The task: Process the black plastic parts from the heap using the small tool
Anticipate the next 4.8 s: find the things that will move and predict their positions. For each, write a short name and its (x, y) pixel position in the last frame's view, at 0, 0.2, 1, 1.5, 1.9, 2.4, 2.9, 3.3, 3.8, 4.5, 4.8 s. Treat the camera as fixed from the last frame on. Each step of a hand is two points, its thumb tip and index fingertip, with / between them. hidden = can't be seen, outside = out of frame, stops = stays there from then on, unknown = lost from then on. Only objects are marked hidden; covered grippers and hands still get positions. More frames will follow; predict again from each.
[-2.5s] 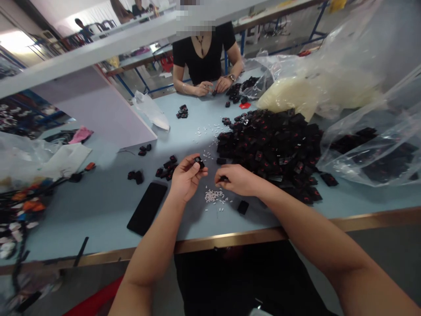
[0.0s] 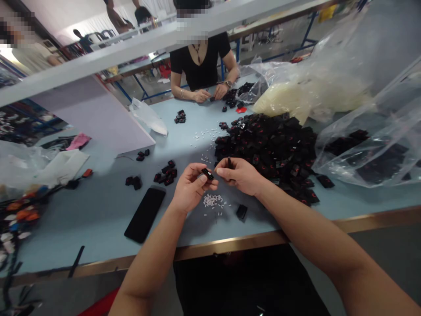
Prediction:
small black hand tool: (230, 164) (232, 166) (235, 167) (232, 165) (231, 167) (229, 170) (230, 171) (229, 171) (229, 171) (224, 177) (229, 164)
black plastic part: (207, 175) (206, 174) (207, 175) (208, 173) (209, 173) (210, 175) (208, 173) (209, 174) (209, 175) (209, 174) (217, 161)
right hand: (217, 170)/(219, 172) (226, 152)/(220, 167) (241, 142)/(227, 162) (219, 168)/(218, 168) (218, 170)/(217, 170) (217, 173)/(215, 174) (218, 173)/(214, 173) (217, 174)/(213, 172) (216, 173)/(212, 173) (211, 179)/(212, 177) (220, 161)/(222, 165)

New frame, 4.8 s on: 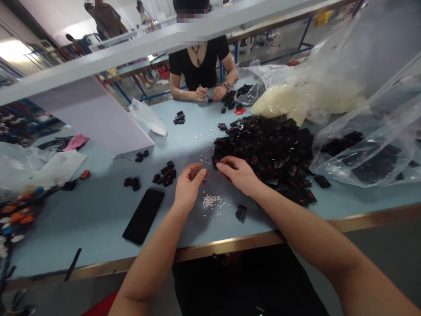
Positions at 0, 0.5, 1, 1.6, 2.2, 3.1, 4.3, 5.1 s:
small black hand tool: (228, 164) (235, 161) (235, 161) (223, 185) hidden hidden (223, 175) (226, 171)
black plastic part: hidden hidden (181, 185) (189, 172) (190, 168) (199, 170) (201, 172) (209, 178)
left hand: (206, 170)/(203, 166) (193, 165)/(190, 164) (188, 182)/(185, 178) (196, 173)/(195, 170) (196, 169)/(192, 166) (202, 173)/(195, 167) (203, 175)/(198, 167) (211, 183)/(207, 172)
right hand: (220, 162)/(221, 166) (224, 157)/(223, 156) (223, 159)/(222, 157) (208, 184)/(213, 192) (209, 204)/(210, 202) (213, 199)/(212, 202) (213, 178)/(211, 181) (211, 175)/(215, 177)

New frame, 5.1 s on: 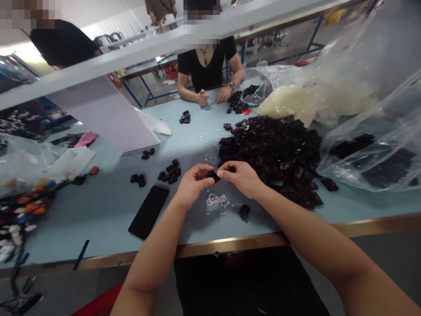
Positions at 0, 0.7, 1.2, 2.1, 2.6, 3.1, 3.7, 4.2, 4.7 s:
black plastic part: (213, 176) (214, 179) (214, 179) (214, 177) (209, 172) (205, 169) (207, 170) (211, 173) (213, 174)
left hand: (215, 180)/(211, 170) (216, 185)/(213, 174) (217, 186)/(216, 175) (216, 183)/(213, 173) (210, 175)/(207, 167) (205, 171)/(203, 164) (207, 173)/(205, 165) (212, 177)/(210, 168) (212, 178)/(211, 169)

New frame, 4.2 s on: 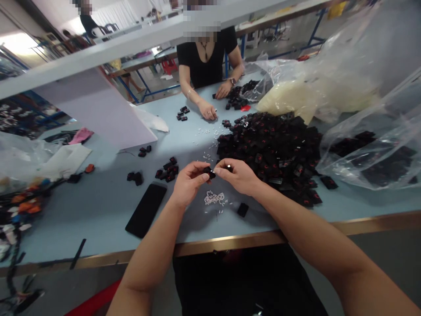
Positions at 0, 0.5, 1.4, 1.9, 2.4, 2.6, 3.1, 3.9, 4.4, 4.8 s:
small black hand tool: (228, 167) (228, 170) (228, 167) (225, 172) (224, 174) (224, 174) (225, 173) (227, 171) stops

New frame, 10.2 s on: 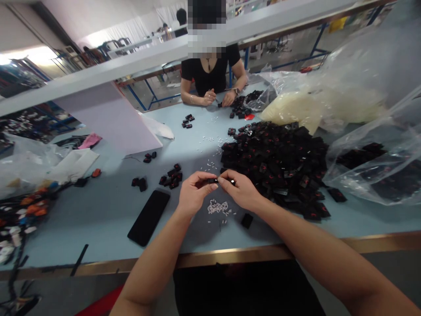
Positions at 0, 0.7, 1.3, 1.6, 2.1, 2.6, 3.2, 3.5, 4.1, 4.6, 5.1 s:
small black hand tool: (232, 182) (238, 184) (238, 176) (238, 176) (239, 177) (240, 177) (239, 178) (239, 178) (244, 171) (238, 173) (238, 174)
right hand: (218, 179)/(220, 186) (242, 157)/(229, 183) (227, 177)/(224, 177) (226, 177)/(224, 178) (225, 179)/(225, 180) (227, 177)/(226, 178) (226, 178)/(225, 180) (225, 178)/(226, 181) (234, 165)/(229, 169) (225, 171)/(224, 171) (225, 171)/(225, 172)

